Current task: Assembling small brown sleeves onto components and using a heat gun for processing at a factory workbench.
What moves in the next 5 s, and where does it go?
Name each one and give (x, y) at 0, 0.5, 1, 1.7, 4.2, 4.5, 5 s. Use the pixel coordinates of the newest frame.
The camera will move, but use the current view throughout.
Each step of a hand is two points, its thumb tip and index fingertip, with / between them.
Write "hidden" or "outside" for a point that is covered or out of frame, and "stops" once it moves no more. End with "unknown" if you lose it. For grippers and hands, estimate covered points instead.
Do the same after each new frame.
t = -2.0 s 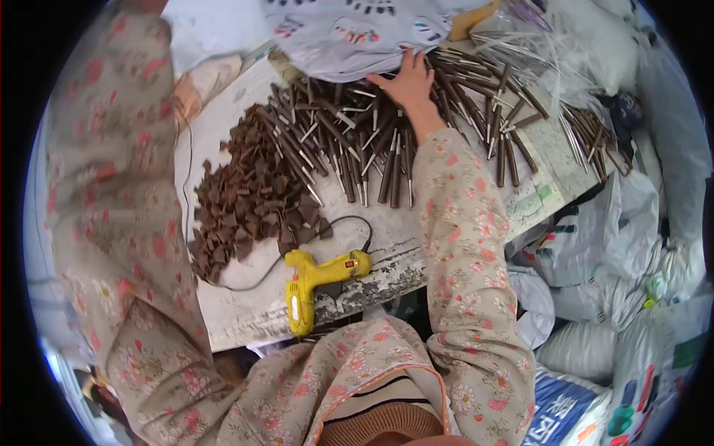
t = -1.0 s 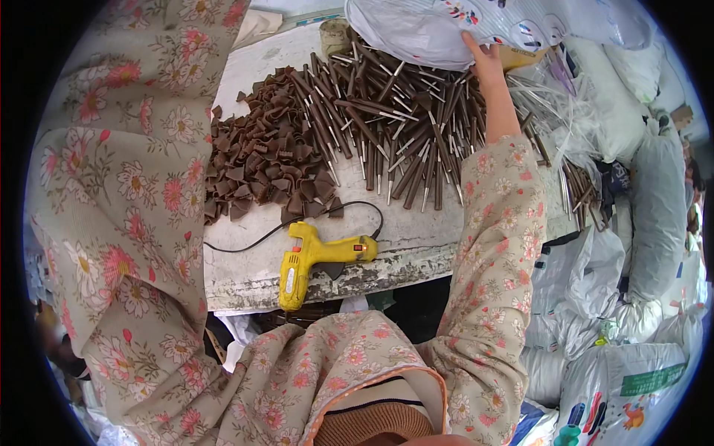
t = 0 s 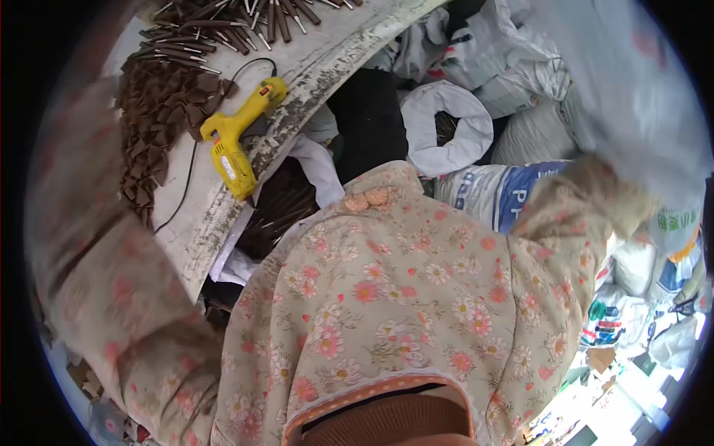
white sack with colorful print: outside (519, 92) (482, 118) (275, 184) stops
open white sack of brown brushes: (279, 206) (279, 206) (279, 206) (297, 213) (237, 261) stops

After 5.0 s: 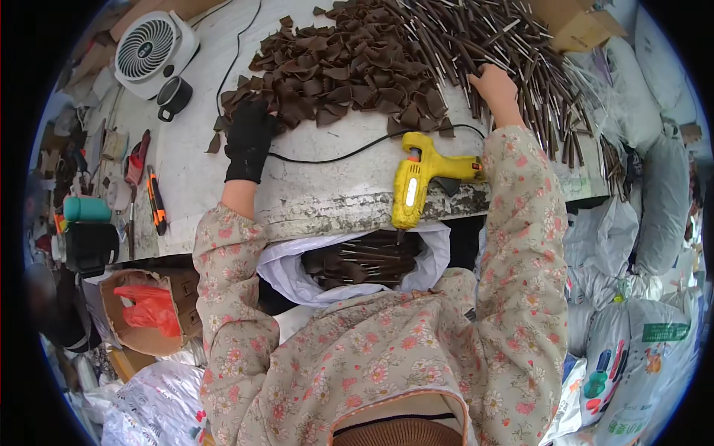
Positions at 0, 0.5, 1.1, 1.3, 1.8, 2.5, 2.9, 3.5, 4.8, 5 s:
brown handle with metal tip: (477, 74) (508, 119) (483, 166) (465, 171) (456, 166) (449, 193) (419, 287) (421, 292) hidden hidden
small brown sleeve: hidden hidden hidden (390, 263) (398, 254) (387, 260) (376, 268) (377, 277) hidden hidden
left hand: (272, 113)/(269, 101) (285, 113)/(277, 111) (354, 246)/(353, 229) (382, 269)/(381, 257) (391, 259)/(390, 250) (373, 250)/(381, 252) (367, 240)/(373, 267) (370, 251)/(376, 266) (325, 188)/(328, 177) (320, 209)/(316, 202)
right hand: (471, 76)/(479, 71) (513, 114)/(506, 98) (468, 174)/(472, 152) (451, 184)/(462, 152) (450, 191)/(457, 151) (448, 205)/(447, 178) (430, 301)/(416, 279) (437, 305)/(419, 284) (446, 143)/(446, 129) (466, 95)/(468, 89)

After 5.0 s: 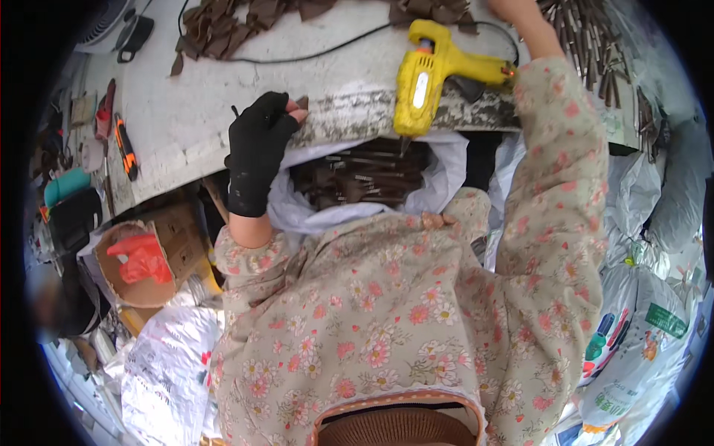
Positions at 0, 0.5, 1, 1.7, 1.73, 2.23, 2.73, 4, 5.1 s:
brown handle with metal tip: hidden (504, 55) (477, 67) (438, 204) (437, 205) (433, 217) (414, 203) (400, 212) hidden
small brown sleeve: (301, 106) (396, 176) (400, 168) (373, 182) (373, 182) (382, 201) (356, 202) (360, 215) hidden
left hand: (300, 118)/(295, 109) (392, 180)/(388, 167) (396, 173)/(393, 162) (358, 151)/(375, 173) (363, 150)/(378, 174) (374, 171)/(382, 179) (372, 211)/(370, 198) (369, 211)/(368, 205) (309, 22)/(305, 6)
right hand: outside (495, 61)/(501, 32) (468, 90)/(476, 48) (452, 217)/(434, 188) (452, 221)/(434, 193) (440, 227)/(419, 208) (409, 214)/(406, 195) (403, 222)/(406, 214) (520, 45)/(523, 43)

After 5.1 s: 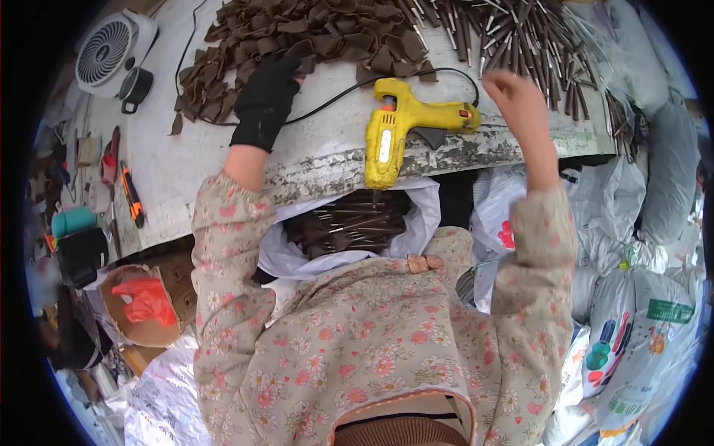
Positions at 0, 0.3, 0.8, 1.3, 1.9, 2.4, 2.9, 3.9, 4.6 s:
brown handle with metal tip: hidden hidden (471, 103) (441, 117) (421, 175) (411, 252) (407, 261) hidden hidden
small brown sleeve: hidden (325, 162) (377, 218) (379, 211) (360, 225) (360, 237) (364, 248) hidden hidden
left hand: (297, 79)/(293, 63) (319, 172)/(317, 154) (373, 225)/(371, 213) (374, 216)/(372, 208) (346, 205)/(360, 210) (353, 205)/(356, 229) (352, 221)/(361, 226) (322, 61)/(321, 38) (326, 206)/(318, 186)
right hand: (486, 83)/(490, 80) (456, 36)/(472, 29) (453, 113)/(459, 85) (444, 128)/(443, 98) (431, 195)/(422, 167) (429, 265)/(413, 243) (422, 274)/(399, 254) (391, 239)/(379, 227) (444, 20)/(453, 13)

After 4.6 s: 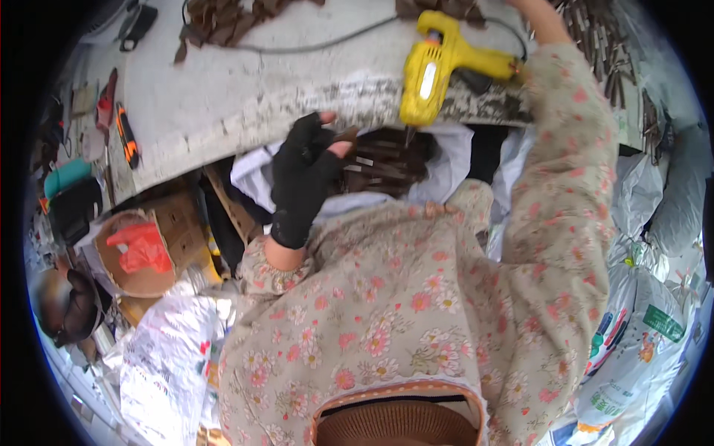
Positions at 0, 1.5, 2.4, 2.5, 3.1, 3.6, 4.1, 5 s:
brown handle with metal tip: hidden (442, 177) (416, 211) (411, 212) (379, 174) hidden hidden hidden
small brown sleeve: (346, 140) (375, 175) (361, 197) hidden hidden hidden hidden hidden
brown handle with metal tip: hidden hidden hidden hidden hidden hidden (598, 56) (483, 65)
small brown sleeve: hidden hidden hidden hidden hidden hidden (380, 163) (406, 158)
left hand: (344, 145)/(336, 122) (360, 143)/(374, 158) (379, 199)/(376, 193) (377, 209)/(371, 200) (335, 12)/outside (312, 11)/(311, 2) (373, 169)/(371, 156) (400, 160)/(401, 153)
right hand: outside (458, 192)/(447, 160) (421, 221)/(408, 201) (410, 220)/(400, 200) (384, 187)/(369, 170) outside (597, 33)/(601, 34) (475, 87)/(488, 44)

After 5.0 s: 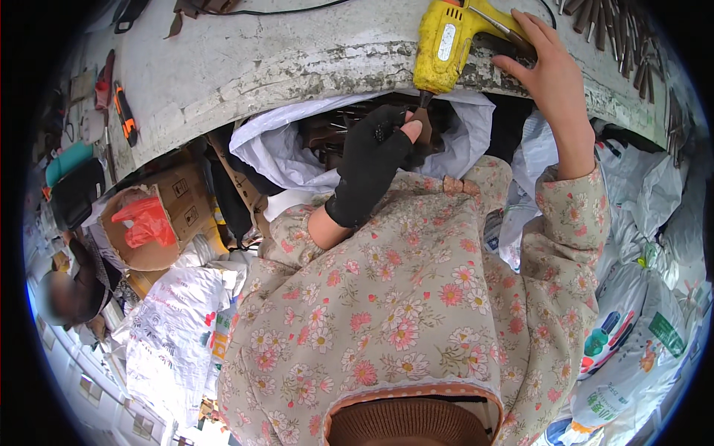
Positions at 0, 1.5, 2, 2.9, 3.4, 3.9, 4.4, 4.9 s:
brown handle with metal tip: (509, 32) (447, 191) (388, 155) hidden hidden hidden hidden hidden
small brown sleeve: (422, 125) (399, 162) hidden hidden hidden hidden hidden hidden
brown handle with metal tip: hidden hidden hidden hidden (595, 10) (598, 44) (510, 30) (488, 68)
small brown sleeve: hidden hidden hidden (371, 67) (370, 121) (411, 133) (420, 124) (392, 131)
left hand: (414, 127)/(416, 120) (391, 129)/(396, 139) (350, 54)/(348, 39) (361, 79)/(366, 56) (379, 138)/(372, 105) (404, 140)/(407, 128) (413, 123)/(418, 120) (374, 105)/(392, 122)
right hand: (500, 55)/(514, 10) (455, 202)/(436, 177) (402, 169)/(381, 153) outside (616, 25)/(618, 21) (568, 31)/(576, 14) (507, 56)/(520, 15) (491, 98)/(491, 60)

